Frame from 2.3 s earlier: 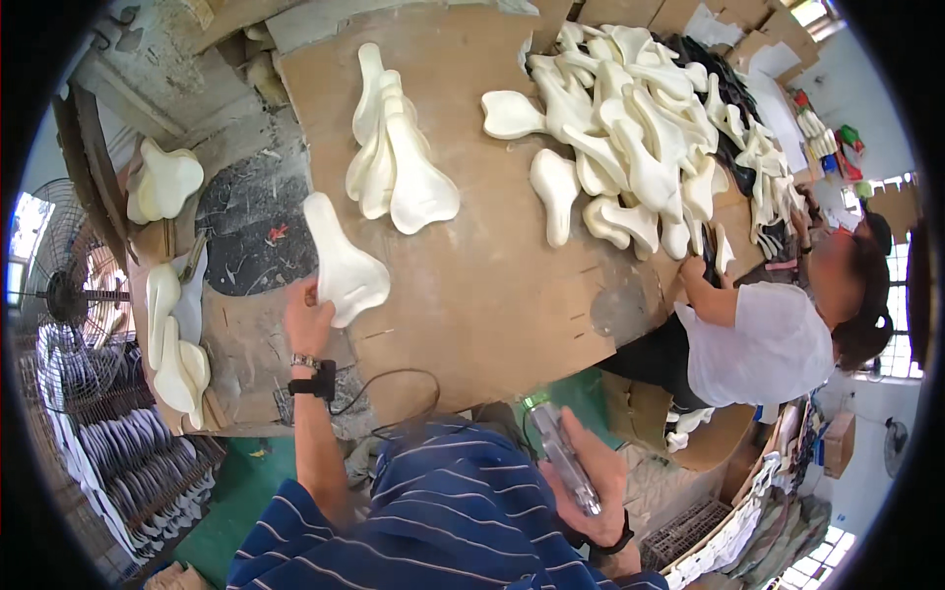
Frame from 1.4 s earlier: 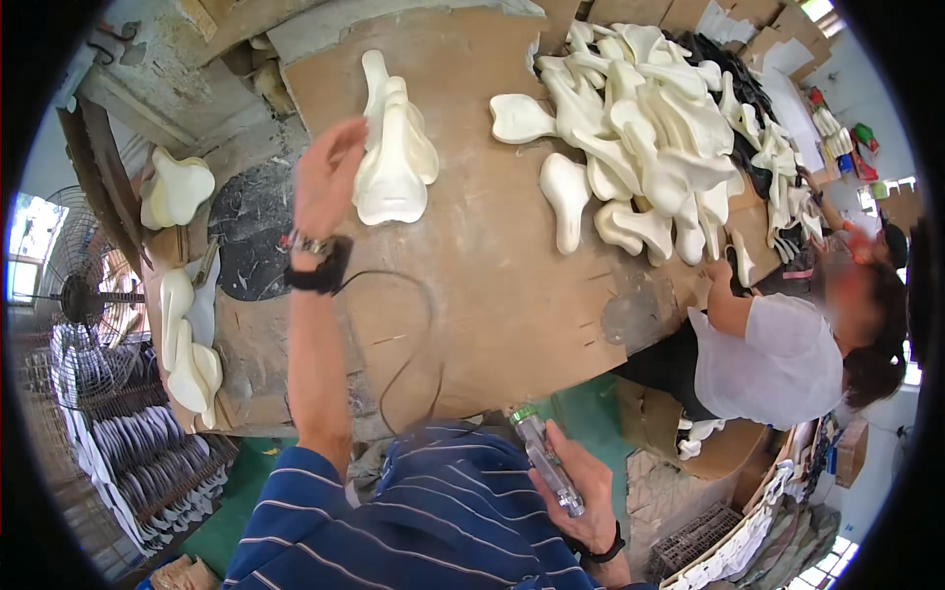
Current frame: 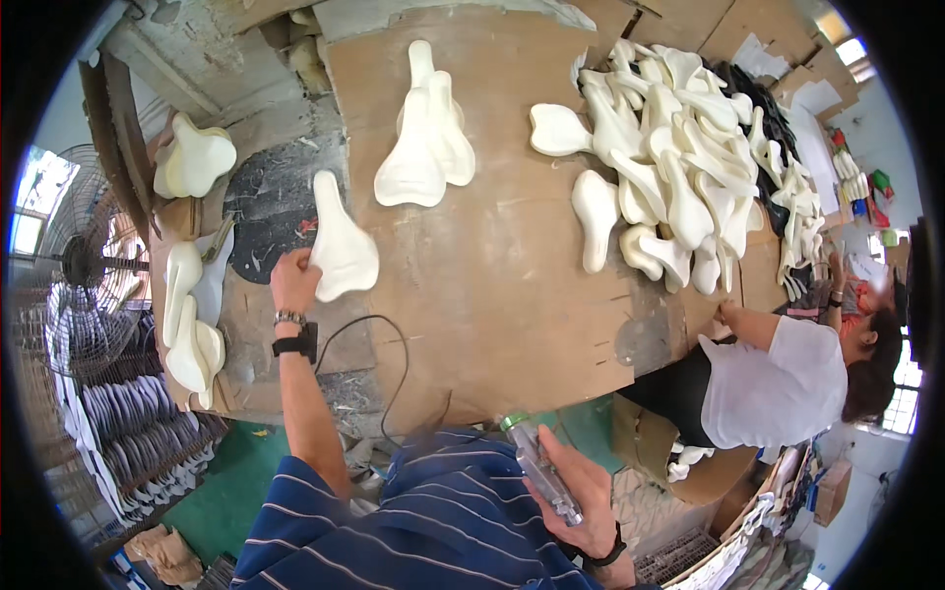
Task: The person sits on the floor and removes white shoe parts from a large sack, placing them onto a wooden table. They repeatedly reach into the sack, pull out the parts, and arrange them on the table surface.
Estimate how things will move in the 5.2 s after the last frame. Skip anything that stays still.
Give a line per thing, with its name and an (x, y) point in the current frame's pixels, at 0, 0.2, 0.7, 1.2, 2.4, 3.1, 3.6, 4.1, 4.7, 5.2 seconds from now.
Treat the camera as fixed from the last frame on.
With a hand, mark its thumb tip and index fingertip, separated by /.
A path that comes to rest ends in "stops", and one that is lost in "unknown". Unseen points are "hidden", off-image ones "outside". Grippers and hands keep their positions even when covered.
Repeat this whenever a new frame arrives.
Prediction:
metal spray gun with green cap: (539, 468) (571, 459) (558, 458) (581, 456) (551, 438) (577, 426) (572, 424) (556, 413) (549, 411) (412, 411)
white foam saddle: (411, 162) (411, 162) (392, 165) (369, 173) hidden hidden hidden hidden hidden hidden
white foam saddle: (343, 248) (354, 242) (428, 206) (413, 212) hidden hidden hidden hidden hidden hidden
white foam saddle: (421, 91) (421, 91) (421, 91) (421, 91) (421, 91) (421, 91) (421, 91) (478, 141) (665, 256) (665, 256)
left hand: (313, 268)/(308, 252) (324, 267)/(318, 247) (394, 224)/(381, 205) (376, 239)/(363, 212) (753, 236)/(760, 171) (383, 312)/(380, 296) (375, 147)/(363, 131) (452, 173)/(434, 140) (500, 440)/(505, 419) (466, 449)/(484, 435)
right hand: (532, 486)/(547, 432) (551, 468)/(585, 422) (547, 470)/(570, 424) (562, 462)/(598, 416) (566, 473)/(609, 429) (563, 435)/(595, 387) (557, 425)/(584, 374) (562, 438)/(590, 369) (552, 449)/(584, 405) (404, 480)/(396, 435)

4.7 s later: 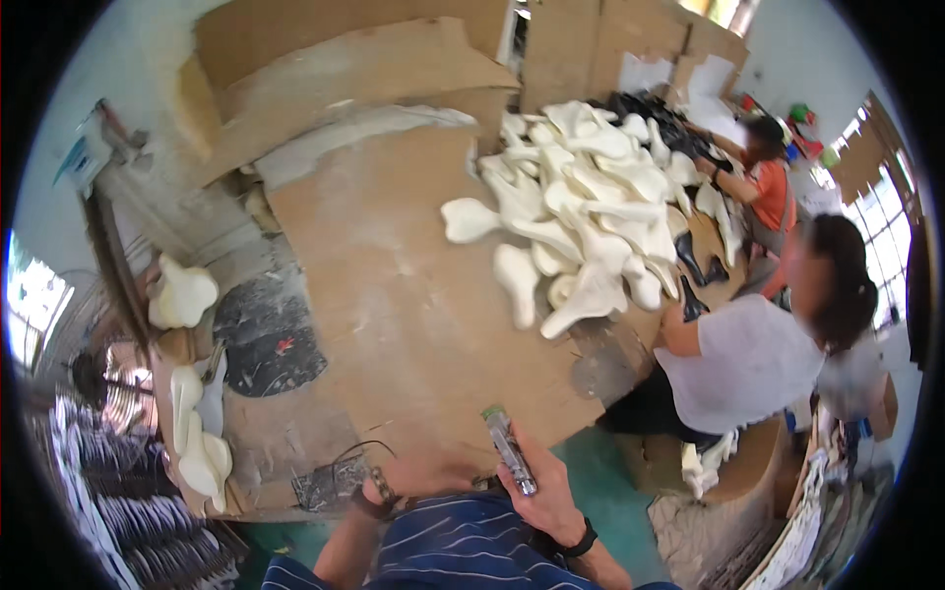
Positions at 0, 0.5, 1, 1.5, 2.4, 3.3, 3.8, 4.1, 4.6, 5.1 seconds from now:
metal spray gun with green cap: (508, 448) (400, 467) (315, 424) (288, 359) stops
woven sack with blue stripes: hidden (378, 582) (378, 582) (378, 582) (378, 582) (378, 582) (398, 586) outside stops
left hand: (469, 481)/(475, 466) (445, 497)/(459, 483) (296, 434)/(306, 439) (338, 515)/(343, 507) outside (440, 583)/(440, 580) outside/(419, 588) outside outside outside
right hand: (502, 468)/(514, 424) (384, 516)/(368, 474) (450, 523)/(464, 495) (456, 527)/(452, 497) (542, 506)/(540, 492) (416, 557)/(417, 553) (402, 578)/(397, 581) (347, 588)/outside outside/(360, 587) (421, 568)/(414, 564)

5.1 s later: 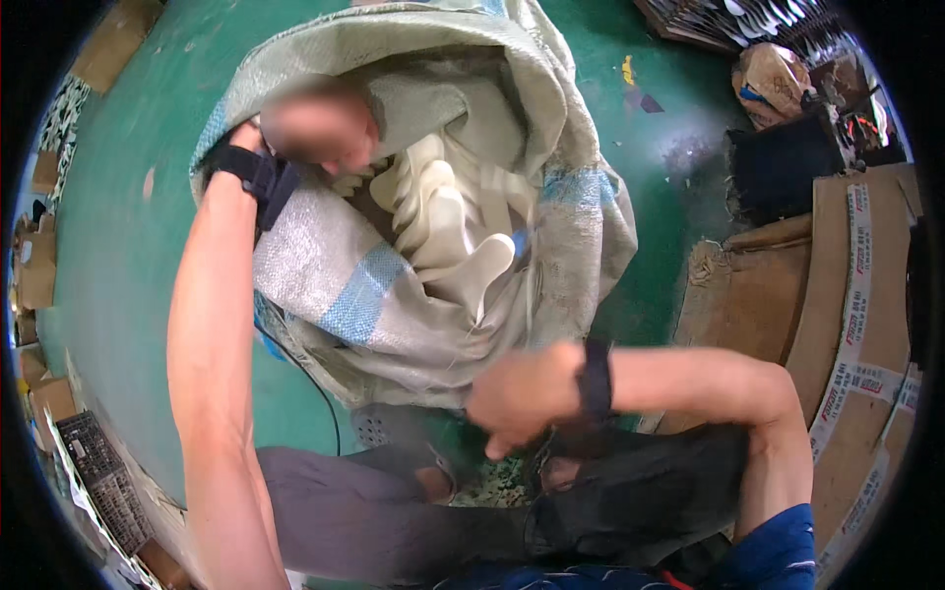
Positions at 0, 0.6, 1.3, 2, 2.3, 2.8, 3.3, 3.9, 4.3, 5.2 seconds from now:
woven sack with blue stripes: (421, 214) (413, 217) (417, 193) (563, 124) stops
nested stack of white foam saddles: (446, 221) (446, 221) (427, 178) (432, 181) (446, 183) hidden hidden hidden hidden hidden
left hand: (364, 153)/(369, 149) (389, 50)/(396, 40) (398, 45)/(395, 31) (415, 117)/(408, 98) (424, 184)/(384, 144) unknown
right hand: (494, 458)/(509, 423) (480, 243)/(484, 229) (430, 235)/(494, 188) (425, 235)/(452, 193) (435, 288)/(453, 246) unknown

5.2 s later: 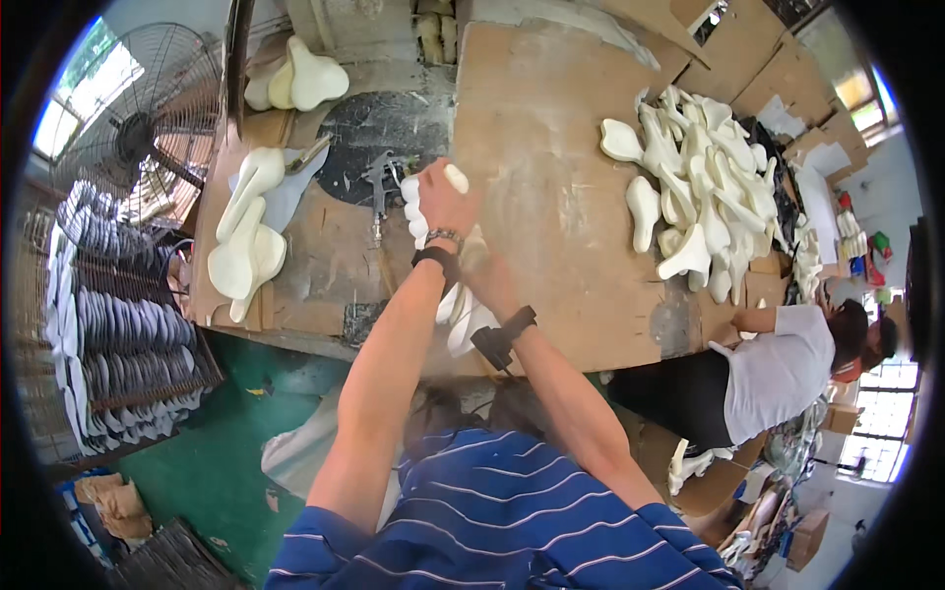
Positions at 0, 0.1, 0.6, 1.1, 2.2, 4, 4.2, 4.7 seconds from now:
metal spray gun with green cap: (380, 184) (380, 184) (380, 184) (380, 184) (380, 184) (380, 184) (382, 183) (407, 259)
nested stack of white foam saddles: (447, 251) (456, 257) (378, 180) (255, 188) (583, 179) (536, 193) stops
left hand: (478, 185)/(444, 159) (498, 199)/(461, 162) (478, 161)/(459, 118) (394, 16)/outside (614, 110)/(593, 82) (376, 243)/(364, 236) (387, 240)/(377, 236) (404, 289)/(416, 301)
right hand: (452, 270)/(477, 239) (462, 273)/(484, 244) (419, 248)/(421, 234) (289, 157)/(272, 166) (589, 174)/(616, 155) (598, 331)/(620, 312) (601, 363)/(619, 349) (531, 399)/(539, 380)

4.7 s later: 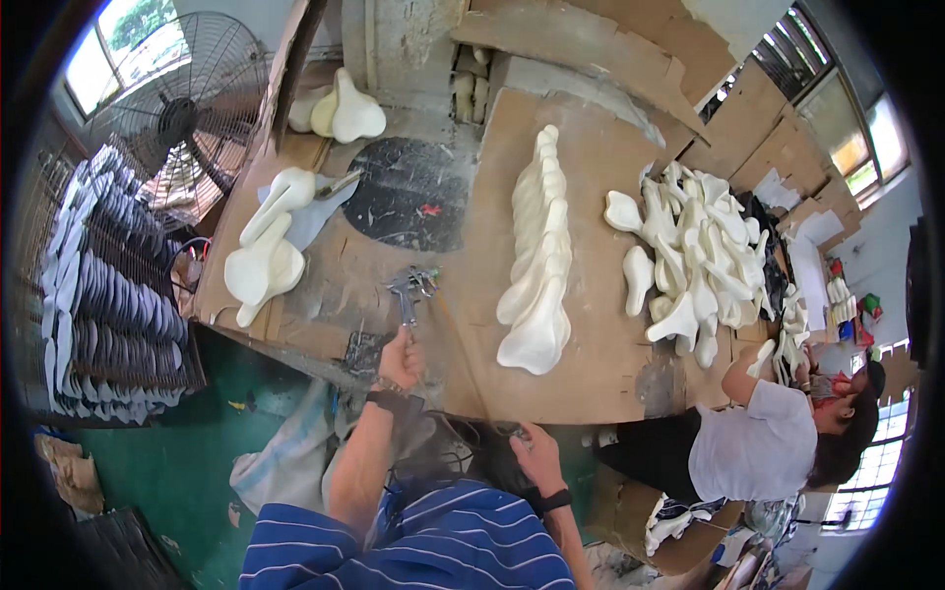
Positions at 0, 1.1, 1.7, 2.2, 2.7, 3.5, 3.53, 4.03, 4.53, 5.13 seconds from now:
metal spray gun with green cap: (406, 296) (678, 505) (663, 565) (668, 533) (651, 535) (671, 504) (671, 505) (680, 507) (724, 477) (671, 473)
white foam saddle: (534, 336) (534, 336) (534, 336) (534, 336) (530, 331) (501, 356) (516, 349) (545, 329) (630, 318) hidden
white foam saddle: hidden hidden hidden hidden hidden (545, 321) (545, 321) (517, 292) hidden hidden
left hand: (399, 326)/(409, 338) (381, 506)/(375, 501) (394, 477)/(393, 474) (482, 344)/(478, 322) (489, 333)/(487, 313) (457, 377)/(454, 354) (470, 368)/(468, 344) (505, 343)/(504, 319) (593, 338)/(589, 315) (481, 289)/(486, 269)
right hand: (513, 438)/(522, 421) (658, 509)/(667, 481) (615, 570)/(632, 538) (632, 542)/(660, 508) (618, 554)/(638, 517) (634, 524)/(663, 486) (635, 522)/(665, 486) (619, 536)/(651, 499) (618, 516)/(651, 483) (607, 518)/(629, 483)

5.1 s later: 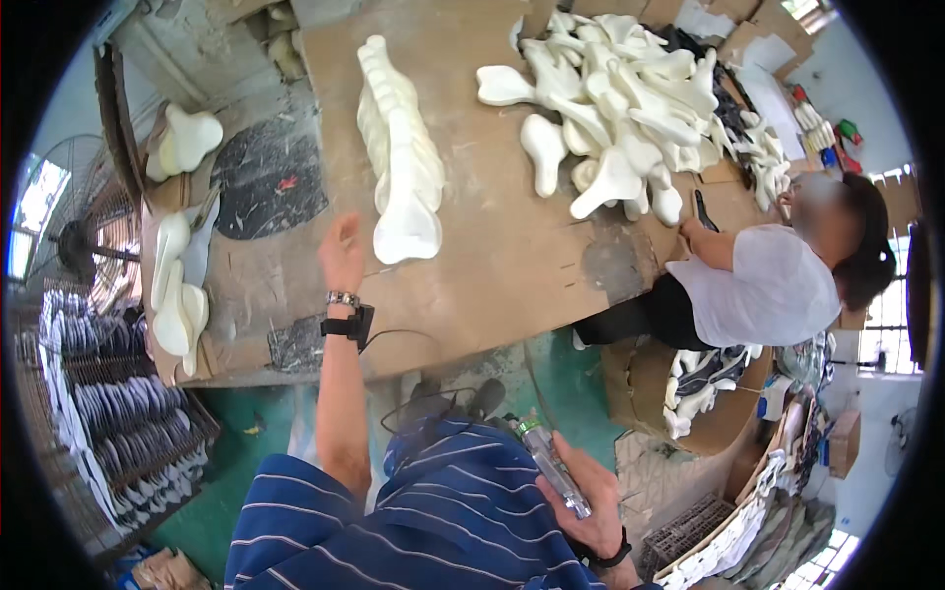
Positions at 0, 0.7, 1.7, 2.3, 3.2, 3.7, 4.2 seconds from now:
metal spray gun with green cap: (551, 465) (559, 446) (576, 401) (574, 378) (574, 347) (556, 343) (563, 336)
white foam saddle: (406, 224) (404, 225) (415, 190) (496, 199) (596, 104) stops
white foam saddle: hidden hidden hidden (411, 160) (409, 164) (350, 208) (416, 168)
left hand: (357, 240)/(356, 216) (385, 255)/(375, 236) (394, 213)/(379, 187) (461, 230)/(447, 206) (389, 188)/(378, 174) (339, 244)/(327, 232) (396, 187)/(376, 170)
right hand: (541, 481)/(558, 436) (542, 456)/(564, 408) (562, 416)/(578, 365) (559, 395)/(585, 347) (550, 366)/(570, 307) (541, 362)/(557, 306) (543, 349)/(563, 297)

